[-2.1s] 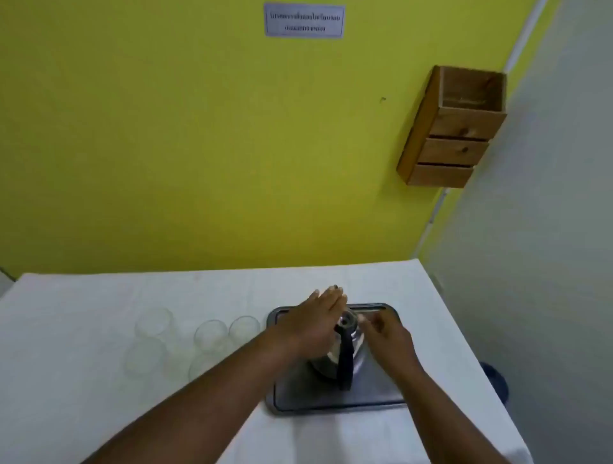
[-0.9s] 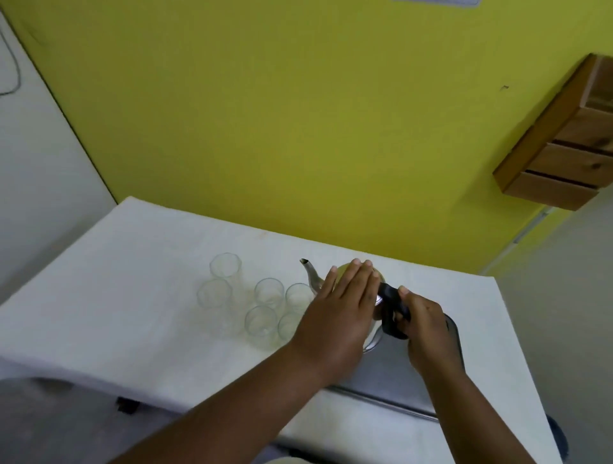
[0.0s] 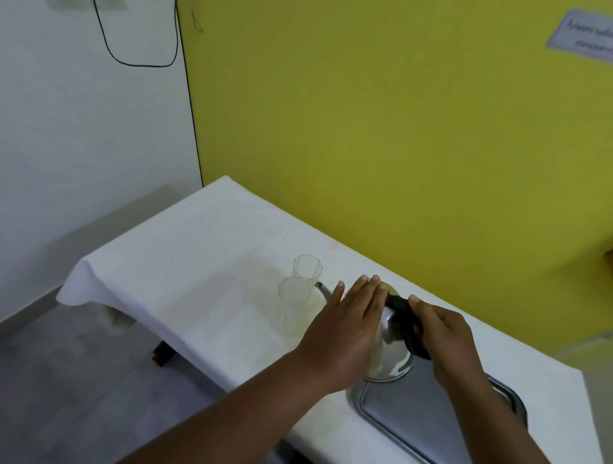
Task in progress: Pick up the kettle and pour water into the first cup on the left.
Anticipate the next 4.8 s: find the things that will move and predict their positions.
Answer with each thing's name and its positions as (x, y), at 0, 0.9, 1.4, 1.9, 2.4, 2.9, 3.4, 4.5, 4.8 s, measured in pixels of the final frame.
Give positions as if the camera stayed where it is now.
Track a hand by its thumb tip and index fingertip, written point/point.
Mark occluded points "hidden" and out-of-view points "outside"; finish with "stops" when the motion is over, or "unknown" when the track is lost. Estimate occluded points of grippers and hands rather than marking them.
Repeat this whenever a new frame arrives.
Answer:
steel kettle with black handle: (376, 337) (398, 335) (406, 332) (407, 331) (408, 333) (409, 335) (408, 333) (397, 332) (376, 334)
left hand: (362, 334)/(380, 284) (370, 337)/(392, 282) (377, 335)/(397, 277) (377, 336)/(396, 277) (378, 336)/(397, 277) (378, 339)/(398, 278) (378, 337)/(397, 277) (371, 332)/(390, 276) (373, 328)/(394, 280)
right hand: (413, 295)/(403, 331) (426, 288)/(420, 328) (433, 283)/(430, 321) (431, 280)/(447, 321) (432, 280)/(449, 323) (434, 280)/(449, 323) (433, 279)/(446, 321) (423, 281)/(430, 320) (424, 298)/(423, 326)

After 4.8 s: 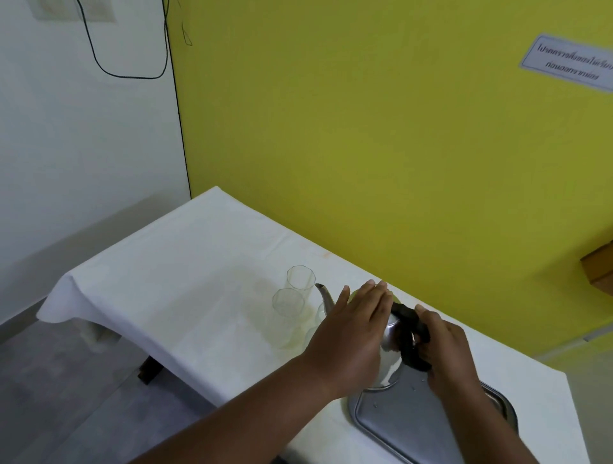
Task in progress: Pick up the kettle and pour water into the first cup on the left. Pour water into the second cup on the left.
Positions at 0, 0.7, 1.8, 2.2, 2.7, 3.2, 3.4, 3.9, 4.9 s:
steel kettle with black handle: (372, 344) (379, 310) (399, 305) (400, 305) (403, 304) stops
left hand: (369, 338)/(388, 290) (358, 301)/(368, 256) (367, 300)/(375, 249) (367, 301)/(376, 248) (369, 299)/(378, 246) stops
right hand: (417, 307)/(417, 334) (399, 261)/(407, 300) (405, 250)/(423, 284) (406, 249)/(425, 283) (408, 246)/(430, 284) stops

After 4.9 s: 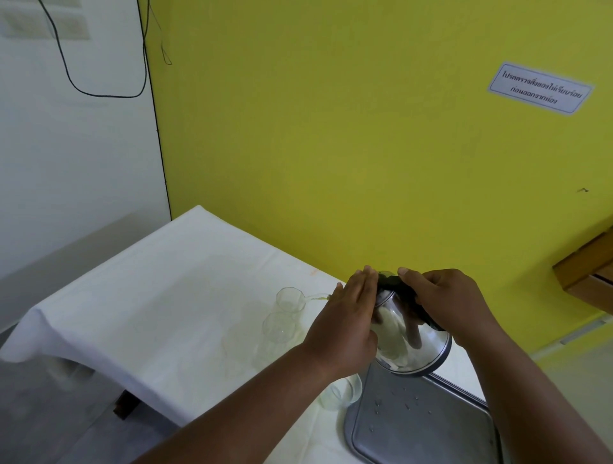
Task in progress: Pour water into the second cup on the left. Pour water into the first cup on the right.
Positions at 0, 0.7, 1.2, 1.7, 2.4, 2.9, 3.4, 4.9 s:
steel kettle with black handle: (399, 325) (369, 337) (406, 396) (417, 415) (429, 418) (432, 419) (426, 421) (423, 369)
left hand: (365, 322)/(372, 267) (367, 333)/(386, 287) (384, 404)/(396, 339) (387, 420)/(396, 355) (392, 423)/(402, 356) (397, 424)/(408, 355) (398, 429)/(412, 360) (391, 367)/(396, 311)
right hand: (401, 266)/(421, 302) (411, 305)/(401, 332) (427, 349)/(420, 393) (423, 359)/(441, 403) (430, 360)/(452, 405) (437, 362)/(461, 411) (441, 368)/(449, 419) (425, 313)/(445, 354)

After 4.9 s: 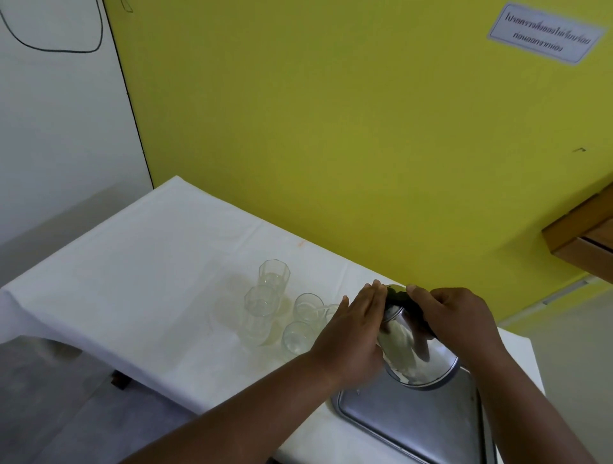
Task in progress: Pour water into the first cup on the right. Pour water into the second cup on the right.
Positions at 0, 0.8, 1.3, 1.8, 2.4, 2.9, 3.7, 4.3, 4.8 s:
steel kettle with black handle: (407, 339) (414, 341) (413, 342) (403, 348) (433, 362) (443, 363) (449, 363) (449, 363) (430, 372)
left hand: (374, 337)/(380, 282) (375, 340)/(386, 282) (377, 339)/(389, 281) (390, 345)/(412, 294) (395, 354)/(407, 300) (401, 358)/(411, 301) (405, 358)/(417, 302) (406, 355)/(418, 300) (411, 372)/(433, 317)
right hand: (411, 283)/(430, 323) (416, 284)/(437, 323) (419, 284)/(437, 325) (443, 312)/(432, 344) (438, 305)/(460, 347) (444, 304)/(472, 347) (450, 305)/(471, 348) (450, 304)/(473, 347) (470, 333)/(452, 366)

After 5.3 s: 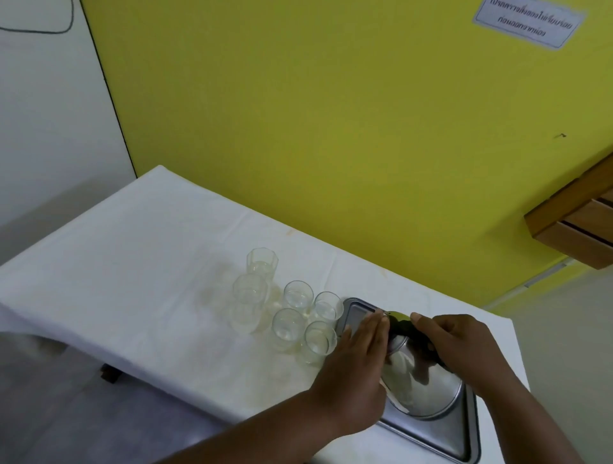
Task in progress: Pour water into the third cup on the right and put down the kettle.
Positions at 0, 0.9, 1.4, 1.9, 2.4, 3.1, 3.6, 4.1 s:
steel kettle with black handle: (411, 366) (413, 354) (414, 354) (415, 353) (415, 353) (411, 381) (425, 366) (431, 369)
left hand: (375, 374)/(385, 315) (374, 378)/(374, 311) (375, 378)/(375, 311) (375, 376)/(376, 310) (375, 375)/(378, 310) (419, 381)/(429, 335) (426, 380)/(453, 338) (417, 382)/(453, 348)
right hand: (414, 313)/(431, 354) (400, 304)/(435, 334) (400, 304)/(437, 336) (401, 303)/(437, 335) (404, 304)/(435, 337) (457, 371)/(444, 395) (421, 391)/(421, 380) (422, 394)/(420, 386)

